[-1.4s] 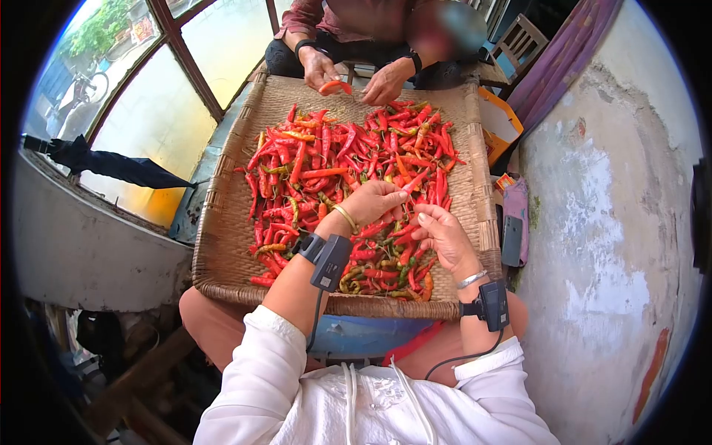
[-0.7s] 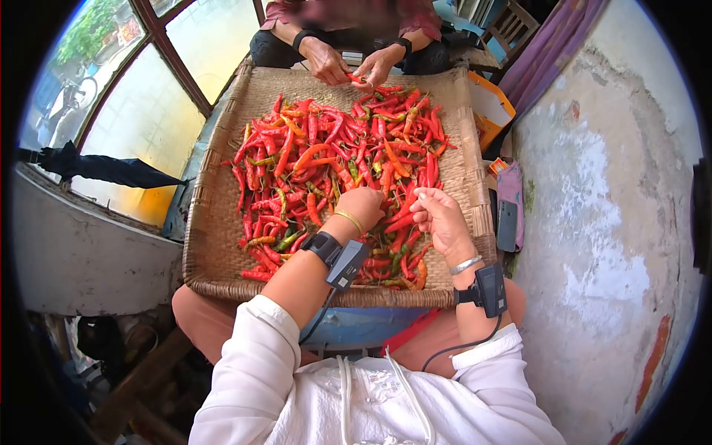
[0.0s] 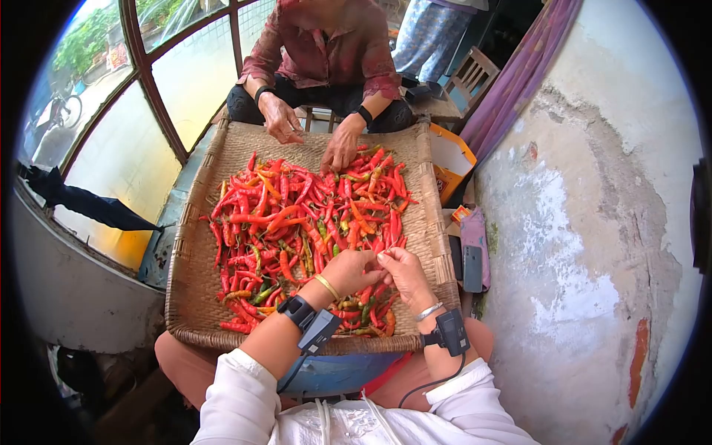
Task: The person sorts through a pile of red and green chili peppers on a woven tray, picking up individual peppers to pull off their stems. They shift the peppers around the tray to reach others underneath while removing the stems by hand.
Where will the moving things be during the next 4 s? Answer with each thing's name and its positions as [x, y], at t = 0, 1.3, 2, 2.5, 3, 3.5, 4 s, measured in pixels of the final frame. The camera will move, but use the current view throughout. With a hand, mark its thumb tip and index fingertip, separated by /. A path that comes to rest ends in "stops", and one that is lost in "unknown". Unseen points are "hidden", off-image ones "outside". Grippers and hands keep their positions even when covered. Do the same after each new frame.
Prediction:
red chili pepper: hidden [369, 271] [329, 195] hidden hidden hidden hidden
plump red chili pepper: hidden hidden hidden hidden [369, 259] [378, 260] [293, 169]
left hand: [380, 273]/[372, 266] [375, 279]/[381, 268] [322, 204]/[334, 207] [363, 275]/[354, 261] [358, 268]/[350, 265] [375, 266]/[373, 266] [311, 199]/[322, 200]
right hand: [380, 254]/[379, 259] [378, 258]/[372, 257] [393, 247]/[389, 243] [385, 254]/[382, 249] [384, 254]/[380, 250] [388, 252]/[387, 242] [398, 249]/[396, 241]

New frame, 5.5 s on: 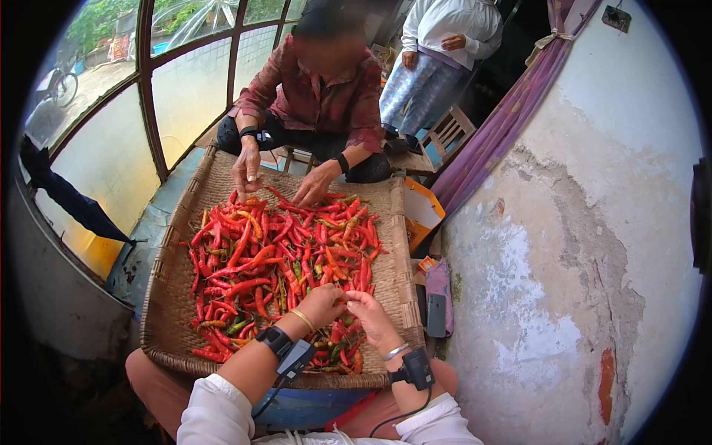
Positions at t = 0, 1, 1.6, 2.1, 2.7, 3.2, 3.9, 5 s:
yellow-green chili pepper: hidden [353, 292] [295, 242] [295, 242] [295, 242] [295, 242] [295, 242] hidden
left hand: [344, 309]/[346, 301] [343, 295]/[337, 303] [337, 321]/[334, 309] [334, 302]/[332, 300] [347, 297]/[345, 292] [352, 305]/[347, 305] [315, 280]/[307, 265] [338, 278]/[336, 285]
right hand: [349, 302]/[345, 293] [372, 290]/[369, 287] [358, 297]/[353, 295] [339, 307]/[339, 301] [340, 317]/[342, 310] [354, 303]/[354, 291] [366, 293]/[364, 289] [336, 315]/[334, 311]

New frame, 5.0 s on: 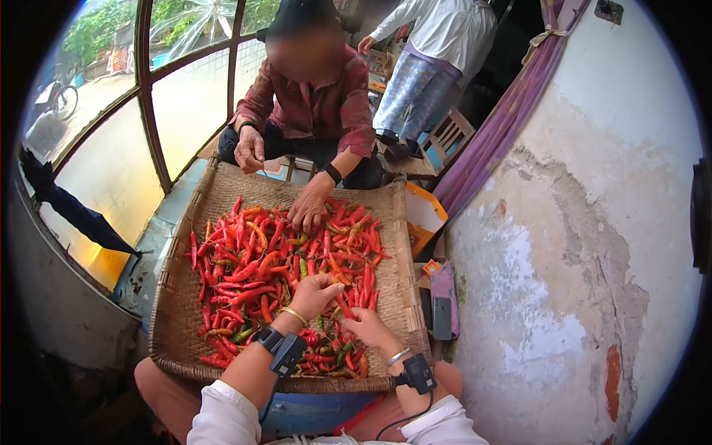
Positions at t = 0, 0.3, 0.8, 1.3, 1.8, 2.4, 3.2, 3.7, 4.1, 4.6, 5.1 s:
tapered red chili pepper: [344, 306] [278, 246] hidden hidden hidden hidden hidden hidden hidden hidden hidden
red chili pepper: hidden hidden hidden hidden [366, 298] [326, 246] hidden hidden hidden hidden hidden
left hand: [342, 285]/[340, 291] [284, 250]/[287, 249] [336, 317]/[334, 299] [357, 322]/[349, 307] [358, 318]/[355, 307] [315, 255]/[321, 260] [351, 332]/[350, 327] [346, 288]/[342, 288] [301, 252]/[303, 250] [350, 325]/[353, 321] [347, 304]/[341, 302]
right hand: [340, 321]/[339, 317] [349, 311]/[345, 305] [364, 299]/[359, 297] [376, 296]/[375, 291] [376, 297]/[377, 291] [368, 299]/[370, 290] [370, 298]/[372, 290] [373, 296]/[374, 288] [367, 300]/[365, 293] stops

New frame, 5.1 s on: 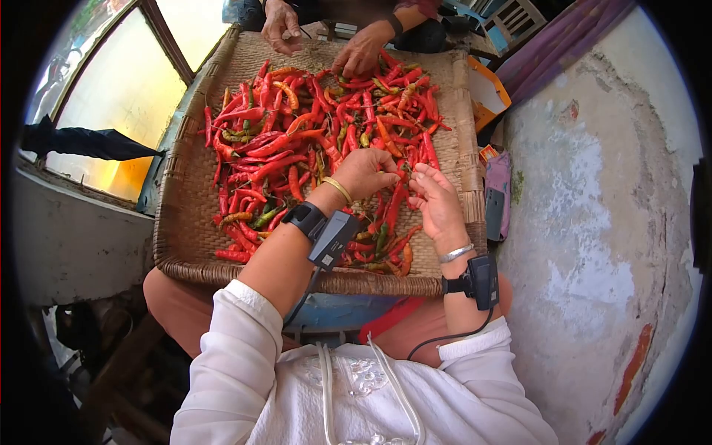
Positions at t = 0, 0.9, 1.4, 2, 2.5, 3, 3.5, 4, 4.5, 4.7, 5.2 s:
long wrinkled red chili pepper: [395, 200] [389, 204] [394, 201] [372, 177] [375, 195] hidden hidden hidden hidden hidden hidden
left hand: [396, 179]/[389, 176] [385, 225]/[380, 226] [371, 233]/[363, 224] [367, 191]/[362, 193] [375, 205]/[369, 208] [364, 226]/[358, 228] [361, 228]/[358, 222] [373, 217]/[370, 212] [369, 228]/[367, 219] [377, 221]/[373, 212] [371, 202]/[369, 198]
right hand: [420, 175]/[418, 167] [408, 187]/[404, 181] [426, 182]/[426, 175] [376, 157]/[375, 155] [383, 179]/[384, 182] [418, 118]/[409, 111] [392, 219]/[386, 212] [390, 219]/[388, 213] [398, 217]/[392, 213] [395, 209]/[394, 203] [396, 206]/[403, 198]

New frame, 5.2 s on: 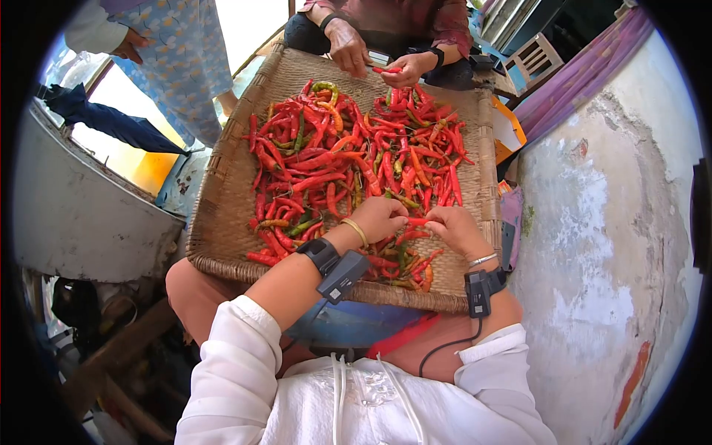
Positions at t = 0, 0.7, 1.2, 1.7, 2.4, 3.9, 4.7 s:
long red chili pepper: [415, 221] [383, 144] [372, 124] [372, 124] [372, 124] hidden hidden
long curved red chili pepper: hidden hidden hidden hidden hidden [396, 111] [378, 129]
left hand: [404, 222]/[402, 219] [367, 150]/[366, 144] [413, 224]/[417, 209] [403, 195]/[396, 207] [384, 213]/[394, 191] [394, 103]/[393, 103] [411, 214]/[414, 217]
right hand: [426, 227]/[432, 221] [434, 214]/[445, 196] [421, 224]/[427, 220] [437, 198]/[437, 196] [420, 226]/[424, 214] [434, 214]/[425, 210] [433, 235]/[424, 237]

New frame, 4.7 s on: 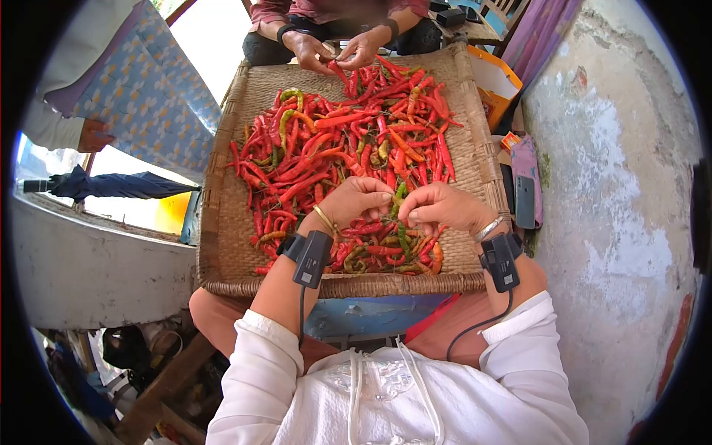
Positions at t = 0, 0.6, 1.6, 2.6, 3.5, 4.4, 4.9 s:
red chili pepper: hidden hidden [396, 192] [387, 122] hidden hidden hidden
left hand: [390, 198]/[395, 200] [386, 168]/[387, 163] [393, 215]/[390, 215] [393, 168]/[396, 172] [395, 151]/[394, 161] [438, 180]/[431, 183] [361, 125]/[373, 135]
right hand: [413, 217]/[405, 220] [435, 176]/[438, 160] [435, 201]/[435, 192] [427, 216]/[425, 209] [483, 151]/[477, 142] [495, 150]/[492, 143] [469, 160]/[461, 157]

